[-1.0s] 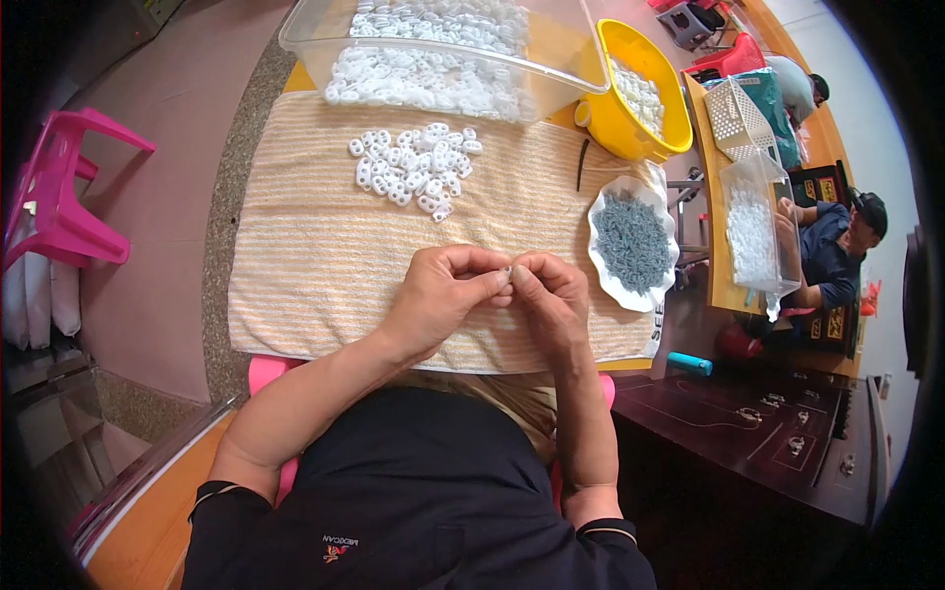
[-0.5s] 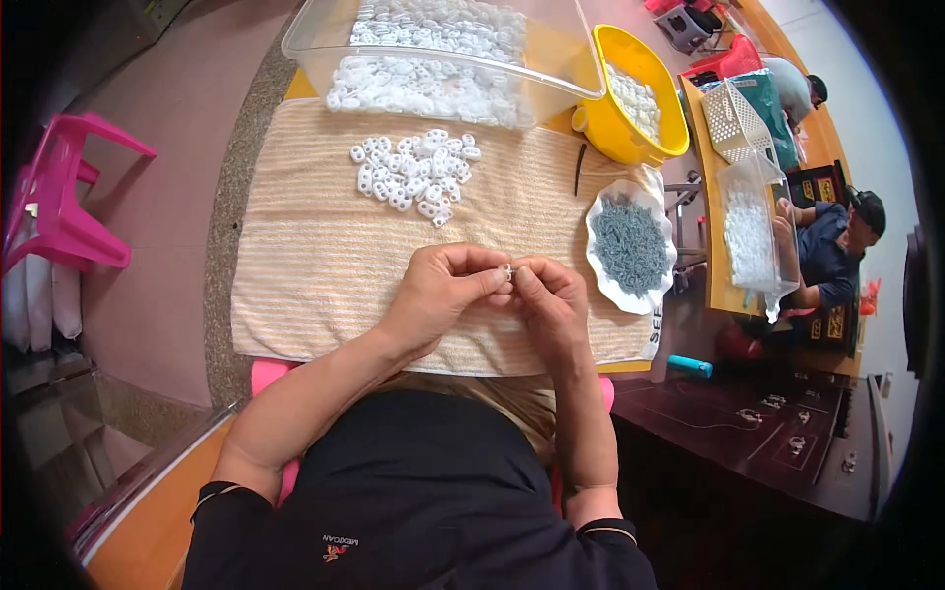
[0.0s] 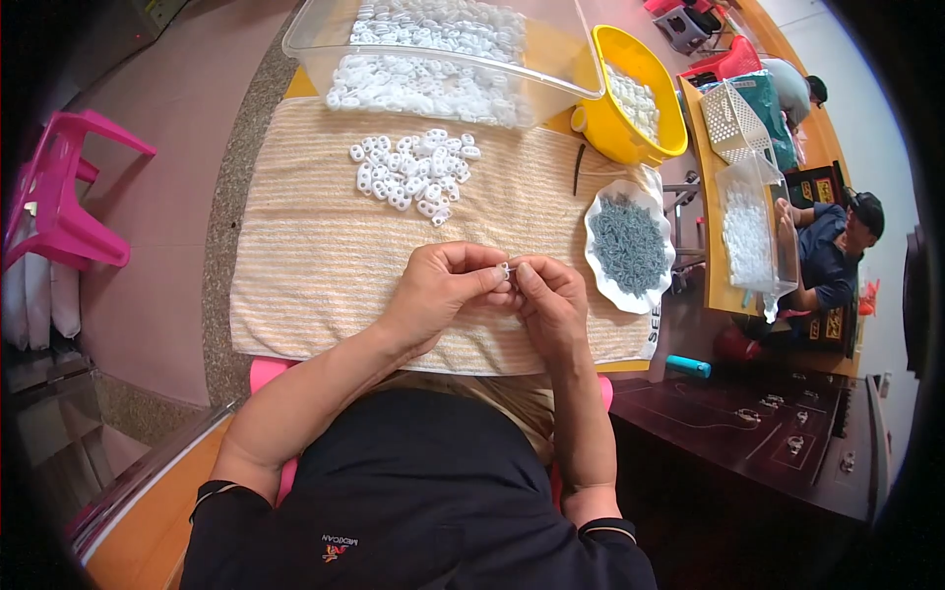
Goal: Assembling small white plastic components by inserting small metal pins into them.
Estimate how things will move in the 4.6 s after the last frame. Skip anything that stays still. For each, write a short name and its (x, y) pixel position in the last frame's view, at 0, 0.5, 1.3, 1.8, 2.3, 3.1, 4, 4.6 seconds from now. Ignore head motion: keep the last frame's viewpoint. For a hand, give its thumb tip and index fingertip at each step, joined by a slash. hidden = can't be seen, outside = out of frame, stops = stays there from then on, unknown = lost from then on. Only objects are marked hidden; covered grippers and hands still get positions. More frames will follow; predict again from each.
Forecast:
small white plastic insert: (503, 270) (503, 271) (504, 271) (500, 266) (489, 243) (482, 233) stops
small metal pin: (511, 267) (508, 268) (508, 268) (508, 265) (502, 251) (490, 227) hidden hidden
white oval plastic shell: (462, 174) (462, 174) (462, 174) (462, 174) (462, 174) (473, 166) (497, 215) (492, 233)
left hand: (500, 272)/(506, 262) (500, 274)/(507, 264) (500, 274)/(506, 264) (497, 269)/(504, 259) (482, 245)/(488, 233) (472, 234)/(479, 224) stops
right hand: (525, 268)/(508, 265) (520, 266)/(504, 272) (521, 267)/(502, 269) (525, 267)/(508, 259) (536, 212)/(527, 202) (485, 174)/(494, 164) (502, 226)/(499, 210) (503, 243)/(492, 227)

